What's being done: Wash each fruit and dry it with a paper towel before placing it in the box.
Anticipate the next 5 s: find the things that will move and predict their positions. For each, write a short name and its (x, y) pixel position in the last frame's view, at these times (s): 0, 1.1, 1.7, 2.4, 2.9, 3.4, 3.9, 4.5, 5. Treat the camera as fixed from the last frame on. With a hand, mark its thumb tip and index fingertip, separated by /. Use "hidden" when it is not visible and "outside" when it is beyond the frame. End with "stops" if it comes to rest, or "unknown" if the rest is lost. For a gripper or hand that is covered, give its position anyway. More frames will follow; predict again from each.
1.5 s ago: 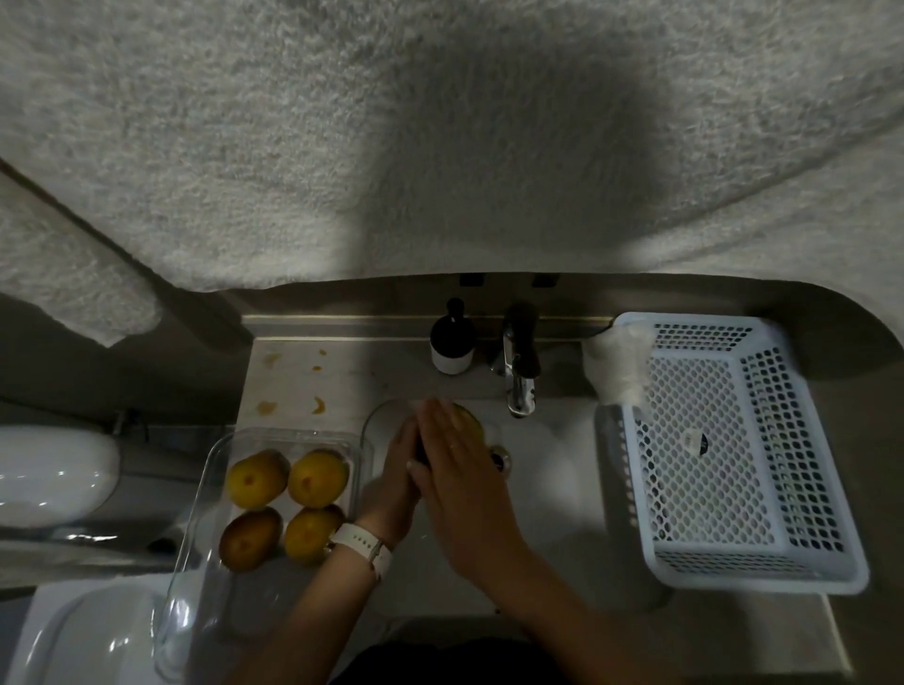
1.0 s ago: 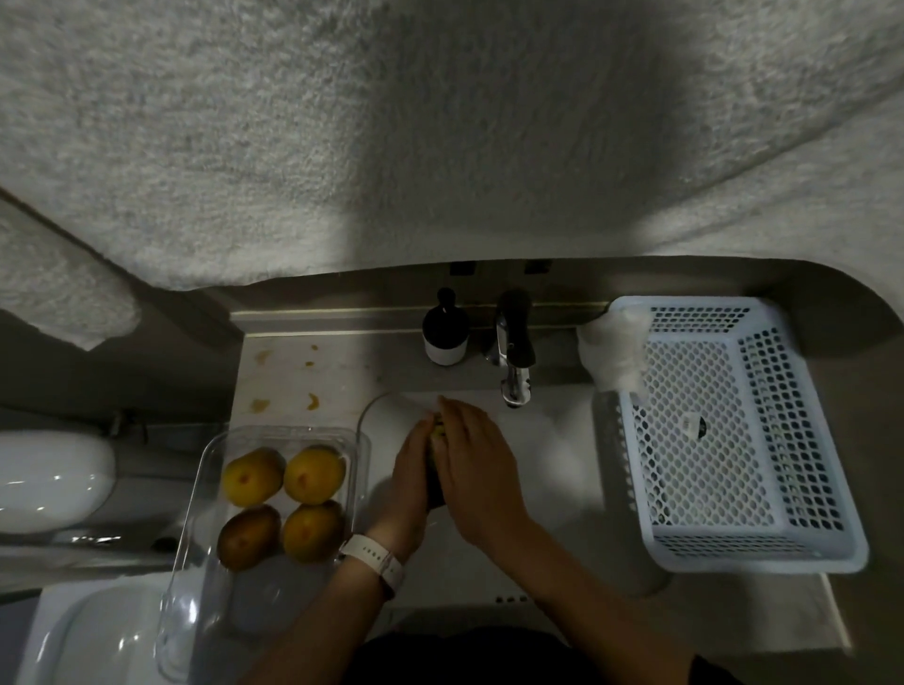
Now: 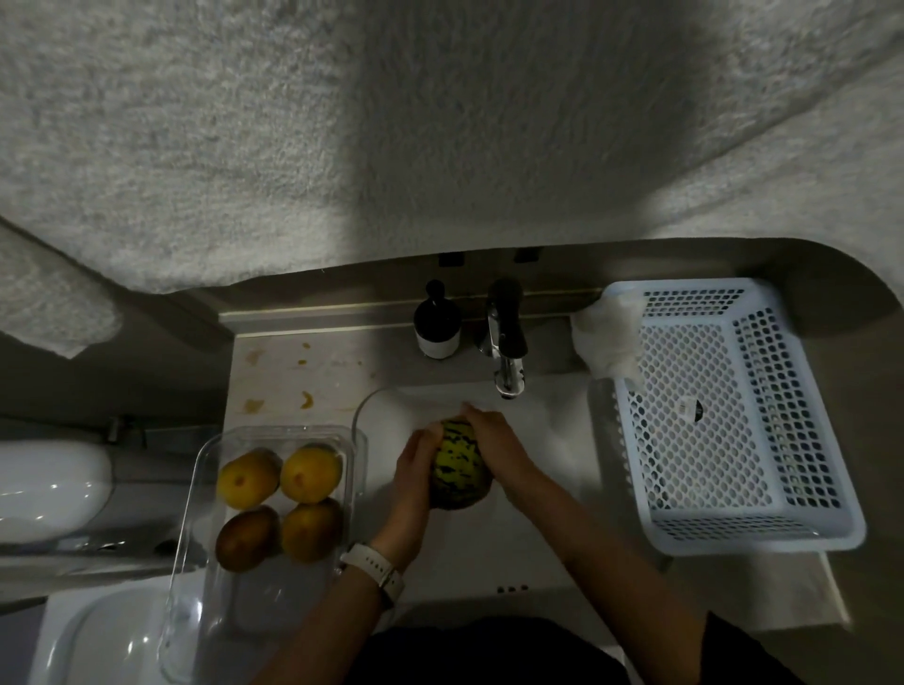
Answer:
small green striped melon: (458, 463) (456, 459) (453, 474) (450, 462) (478, 459) (492, 438) (499, 438) (482, 443) (488, 439)
left hand: (437, 421)/(451, 427) (435, 412)/(475, 432) (441, 428)/(454, 432) (444, 414)/(473, 431) (467, 419)/(499, 434) (483, 406)/(521, 420) (493, 402)/(520, 421) (495, 398)/(519, 423) (482, 400)/(489, 405)
right hand: (469, 399)/(452, 419) (466, 406)/(460, 430) (446, 415)/(436, 426) (449, 423)/(445, 414) (483, 418)/(469, 425) (557, 380)/(533, 383) (542, 346)/(517, 363) (485, 405)/(491, 414) (488, 397)/(480, 407)

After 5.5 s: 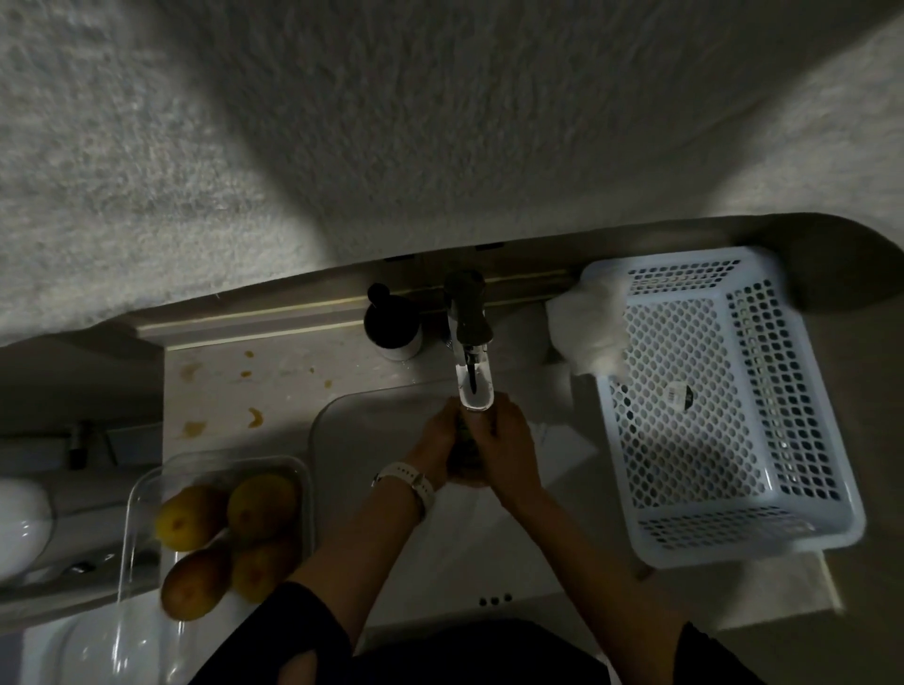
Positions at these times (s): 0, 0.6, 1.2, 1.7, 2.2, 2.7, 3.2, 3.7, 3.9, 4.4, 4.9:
small green striped melon: (466, 449) (469, 444) (448, 445) (474, 436) (491, 442) (446, 445) (435, 440) (470, 438) (468, 441) (456, 433) (463, 439)
left hand: (469, 395)/(493, 427) (467, 390)/(488, 425) (431, 408)/(441, 408) (482, 394)/(494, 419) (503, 415)/(505, 407) (428, 403)/(450, 432) (421, 400)/(435, 427) (472, 383)/(499, 416) (480, 390)/(506, 425) (458, 396)/(486, 419) (460, 396)/(483, 413)
right hand: (462, 405)/(471, 403) (469, 397)/(471, 405) (443, 391)/(433, 409) (465, 401)/(471, 399) (504, 399)/(469, 417) (446, 384)/(439, 409) (454, 371)/(438, 388) (485, 399)/(483, 396) (456, 408)/(474, 392) (436, 418)/(455, 395) (460, 391)/(462, 391)

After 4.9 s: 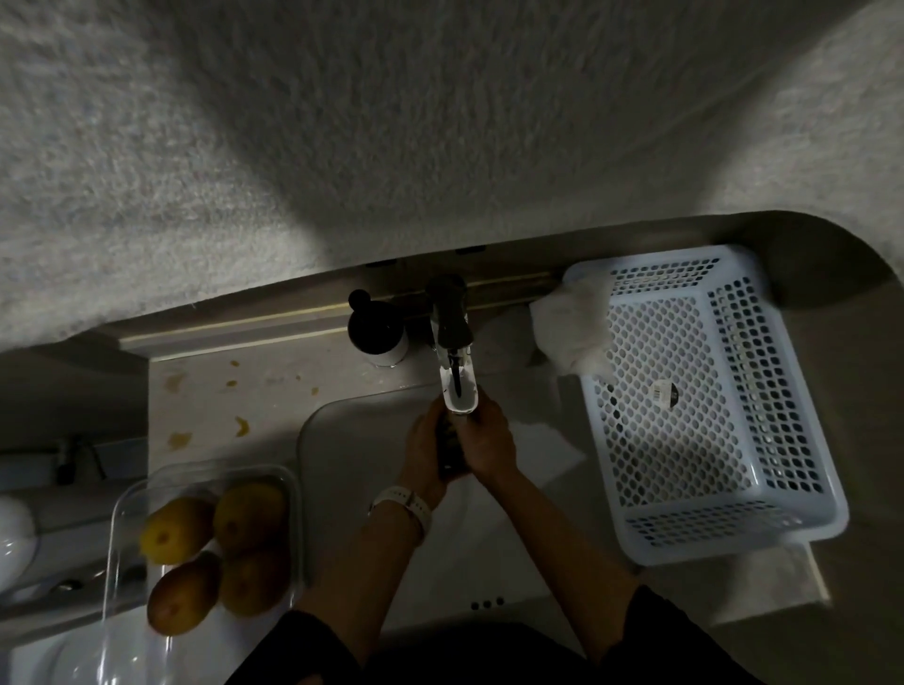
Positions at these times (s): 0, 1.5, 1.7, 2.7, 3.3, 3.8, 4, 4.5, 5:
small green striped melon: (451, 443) (461, 455) (457, 461) (425, 498) (412, 513) (429, 486) (428, 475) (402, 518) (423, 495)
white paper towel: (572, 326) (572, 326) (572, 326) (436, 491) (413, 469) (470, 462) (469, 476) (410, 483) (474, 475)
left hand: (447, 400)/(471, 417) (446, 409)/(477, 441) (438, 416)/(472, 444) (427, 452)/(463, 458) (411, 451)/(438, 462) (421, 451)/(430, 436) (415, 448)/(421, 430) (399, 450)/(417, 458) (407, 443)/(424, 447)
right hand: (446, 395)/(449, 396) (511, 409)/(474, 356) (519, 383)/(507, 329) (428, 536)/(431, 464) (390, 501)/(400, 445) (453, 413)/(413, 428) (473, 430)/(426, 428) (399, 474)/(398, 432) (461, 426)/(417, 435)

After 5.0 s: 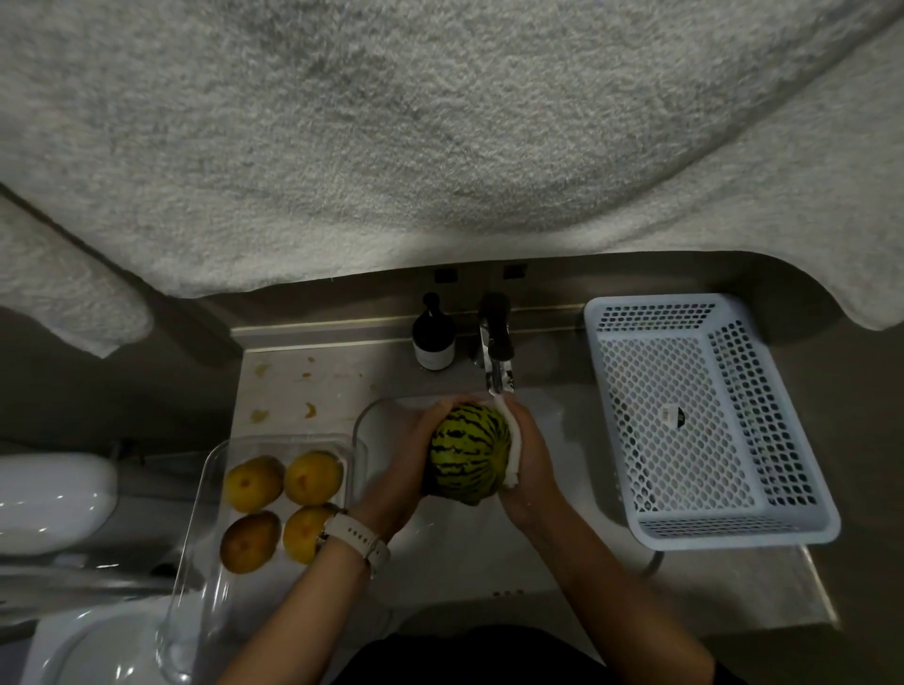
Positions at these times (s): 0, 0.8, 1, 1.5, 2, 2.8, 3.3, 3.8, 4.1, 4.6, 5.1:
small green striped melon: (468, 452) (460, 443) (467, 443) (455, 446) (458, 451) (472, 478) (460, 465) (444, 450) (445, 443) (421, 444) (371, 471)
white paper towel: (510, 441) (497, 426) (510, 434) (474, 421) (501, 445) (487, 451) (652, 344) (580, 328) (594, 345) stops
left hand: (460, 405)/(471, 415) (457, 416)/(465, 405) (453, 413)/(464, 411) (450, 416)/(473, 422) (439, 426)/(461, 421) (473, 433)/(492, 449) (436, 438)/(472, 442) (415, 428)/(451, 428) (416, 423)/(453, 420) (388, 438)/(427, 433) (334, 471)/(352, 469)
right hand: (501, 399)/(466, 405) (489, 382)/(456, 387) (505, 391)/(463, 392) (469, 409)/(466, 384) (497, 399)/(463, 400) (469, 406)/(451, 413) (670, 309)/(649, 317) (560, 336)/(606, 302) (622, 304)/(638, 293) (399, 497)/(430, 380) (360, 526)/(370, 416)

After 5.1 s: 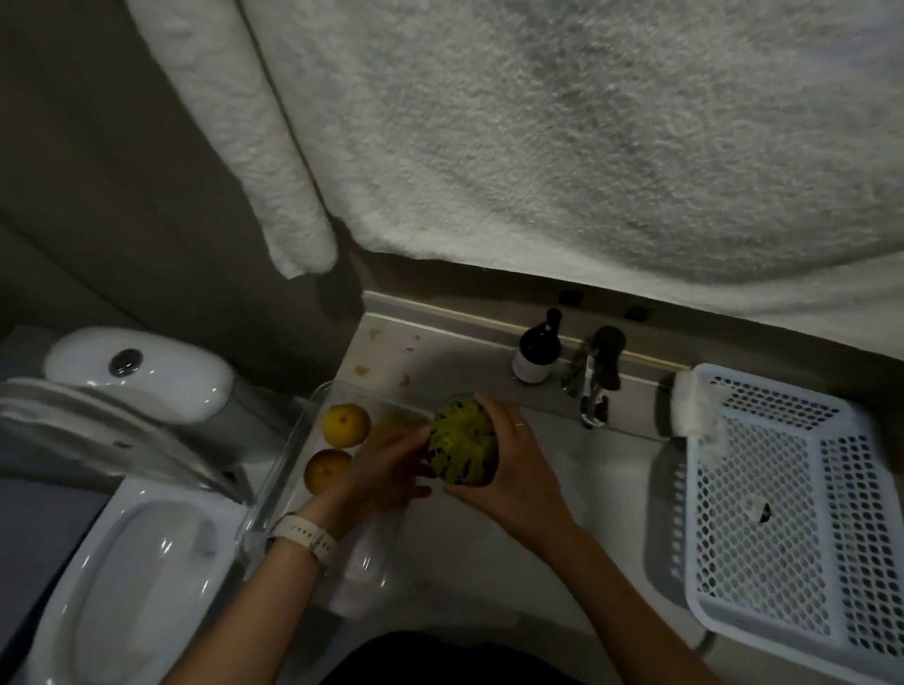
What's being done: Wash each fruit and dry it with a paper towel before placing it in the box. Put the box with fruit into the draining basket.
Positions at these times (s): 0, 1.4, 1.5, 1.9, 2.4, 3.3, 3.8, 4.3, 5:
small green striped melon: (463, 443) (321, 539) (321, 539) (326, 536) (326, 537) (312, 537) (320, 451) (510, 379) (795, 433)
clear plastic box with fruit: (342, 497) (342, 497) (342, 497) (342, 497) (342, 495) (350, 498) (387, 436) (566, 402) (796, 497)
left hand: (435, 430)/(446, 436) (311, 539)/(296, 526) (311, 534)/(297, 529) (324, 531)/(299, 537) (249, 578)/(260, 588) (255, 562)/(269, 572) (256, 437)/(267, 458) (458, 329)/(445, 356) (773, 365)/(753, 378)
right hand: (442, 486)/(477, 395) (354, 564)/(316, 497) (357, 565)/(318, 497) (356, 560)/(320, 492) (395, 402)/(391, 385) (421, 417)/(418, 429) (497, 408)/(492, 424) (721, 457)/(715, 484) outside

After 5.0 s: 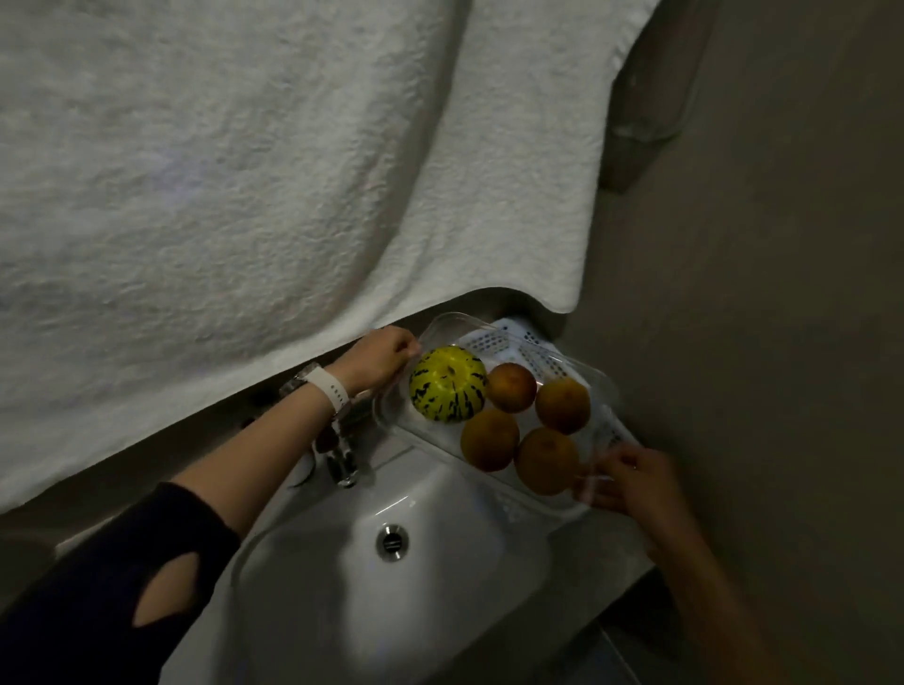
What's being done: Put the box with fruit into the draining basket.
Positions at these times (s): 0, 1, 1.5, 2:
small green striped melon: (449, 384) (500, 380) stops
clear plastic box with fruit: (494, 417) (526, 418) stops
left hand: (413, 347)/(411, 363) (492, 344)/(487, 345) (482, 350)/(481, 352) (482, 359)/(483, 354)
right hand: (599, 457)/(585, 466) (561, 481)/(558, 489) (548, 472)/(545, 478) (542, 476)/(544, 476)

